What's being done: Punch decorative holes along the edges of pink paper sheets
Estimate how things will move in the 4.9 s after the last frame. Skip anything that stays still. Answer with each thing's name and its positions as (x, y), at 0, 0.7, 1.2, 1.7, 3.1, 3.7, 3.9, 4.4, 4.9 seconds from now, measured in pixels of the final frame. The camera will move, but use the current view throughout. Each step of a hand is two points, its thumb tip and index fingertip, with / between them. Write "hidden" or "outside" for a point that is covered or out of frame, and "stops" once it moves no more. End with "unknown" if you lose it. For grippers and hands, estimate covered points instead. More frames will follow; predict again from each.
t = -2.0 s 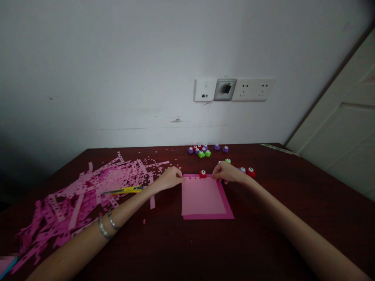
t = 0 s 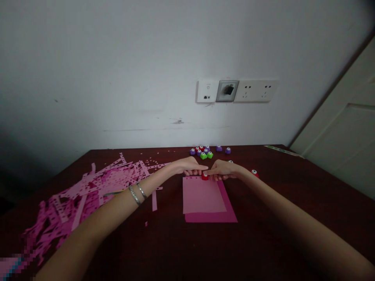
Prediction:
red craft punch: (204, 176) (205, 176) (205, 177) (206, 176) (206, 175) (219, 167) (221, 167) (221, 168) hidden
left hand: (210, 169)/(200, 176) (211, 176)/(201, 179) (212, 177)/(200, 179) (203, 177)/(197, 179) (214, 213)/(209, 191) (214, 213)/(209, 191) unknown
right hand: (204, 173)/(214, 180) (206, 177)/(210, 181) (207, 177)/(211, 181) (207, 169)/(214, 175) (209, 178)/(206, 174) (219, 171)/(219, 169) (221, 171)/(221, 169) (223, 172)/(220, 164) (208, 172)/(211, 176)

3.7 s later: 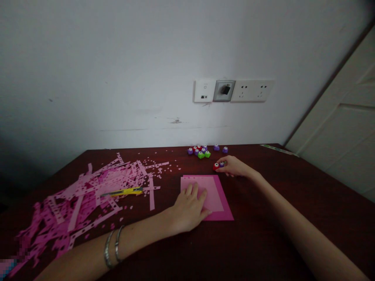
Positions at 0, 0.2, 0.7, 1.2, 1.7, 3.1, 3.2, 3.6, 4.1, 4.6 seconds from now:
purple craft punch: (190, 151) (190, 151) (190, 151) (190, 151) (190, 151) (198, 156) (199, 160) (201, 171) stops
right hand: (216, 170)/(216, 168) (217, 170)/(218, 168) (220, 171)/(217, 163) (205, 171)/(208, 175) (207, 168)/(211, 172) (208, 168)/(211, 171) (208, 168)/(211, 172) (208, 169)/(210, 172) (212, 182)/(212, 178) (215, 184)/(215, 180)

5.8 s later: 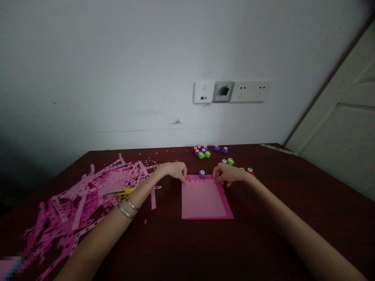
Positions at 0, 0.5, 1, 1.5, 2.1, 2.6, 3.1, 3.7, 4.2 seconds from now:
light pink paper sheet: (203, 198) (198, 198) (197, 197) (195, 196) (193, 193) stops
left hand: (186, 184)/(183, 182) (190, 180)/(187, 181) (189, 179)/(182, 179) (189, 178)/(182, 178) (188, 175)/(184, 178) (187, 174)/(183, 176) (187, 175)/(183, 176) (188, 171)/(184, 173) (200, 158)/(192, 166)
right hand: (216, 183)/(215, 182) (214, 181)/(212, 183) (211, 180)/(215, 185) (210, 179)/(215, 185) (209, 177)/(213, 183) (209, 177)/(212, 182) (207, 175)/(211, 180) (206, 173)/(210, 179) (200, 168)/(212, 178)

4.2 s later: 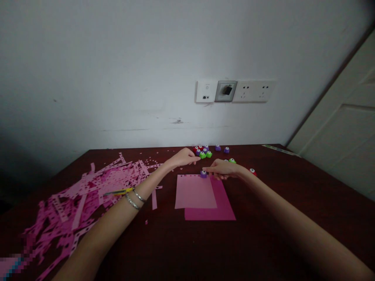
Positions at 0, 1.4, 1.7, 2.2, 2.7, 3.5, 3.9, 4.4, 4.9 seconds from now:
purple craft punch: (203, 174) (204, 175) (203, 175) (203, 174) (203, 174) (221, 172) (229, 174) (229, 176) hidden
left hand: (202, 158)/(194, 166) (209, 174)/(198, 177) (210, 173)/(197, 174) (215, 216)/(209, 193) (215, 222)/(208, 193) (216, 223)/(208, 194) (216, 222)/(208, 194) (223, 224)/(212, 194) (228, 227)/(216, 195)
right hand: (202, 169)/(214, 178) (200, 176)/(211, 180) (201, 173)/(212, 178) (204, 171)/(208, 171) (206, 177)/(203, 172) (223, 177)/(223, 175) (231, 177)/(230, 176) (223, 170)/(230, 176) (215, 171)/(217, 179)

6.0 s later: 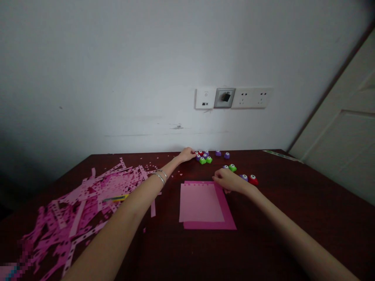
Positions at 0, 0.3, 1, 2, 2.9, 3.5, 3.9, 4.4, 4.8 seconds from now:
red craft punch: (196, 154) (196, 154) (191, 149) (205, 179) stops
left hand: (198, 156)/(195, 158) (197, 156)/(195, 158) (193, 152)/(191, 150) (206, 184)/(205, 179) (197, 185)/(194, 183) (192, 192)/(192, 187) (188, 184)/(187, 184) stops
right hand: (213, 179)/(218, 185) (213, 179)/(219, 184) (216, 176)/(222, 182) (213, 182)/(212, 181) (219, 188)/(217, 187) (215, 187)/(214, 186) (212, 185)/(214, 187) (211, 185)/(214, 189) (211, 187)/(218, 193)

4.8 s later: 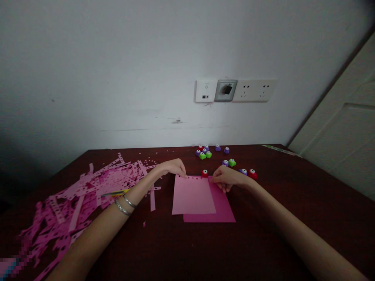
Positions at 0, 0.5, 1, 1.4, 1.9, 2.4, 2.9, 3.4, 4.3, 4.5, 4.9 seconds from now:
left hand: (186, 178)/(185, 178) (187, 177)/(185, 176) (198, 182)/(192, 176) (200, 191)/(191, 181) (200, 191)/(191, 181) (201, 176)/(192, 174) (206, 163)/(196, 170) (210, 172)/(199, 176) (213, 172)/(200, 176) (210, 171)/(199, 174) (212, 203)/(205, 189)
right hand: (211, 182)/(218, 187) (211, 181)/(219, 186) (214, 174)/(213, 176) (213, 175)/(212, 175) (212, 175)/(211, 175) (210, 171)/(211, 173) (202, 170)/(214, 176) (205, 176)/(210, 179) (205, 174)/(211, 178) (204, 173)/(212, 176) (207, 167)/(211, 170)

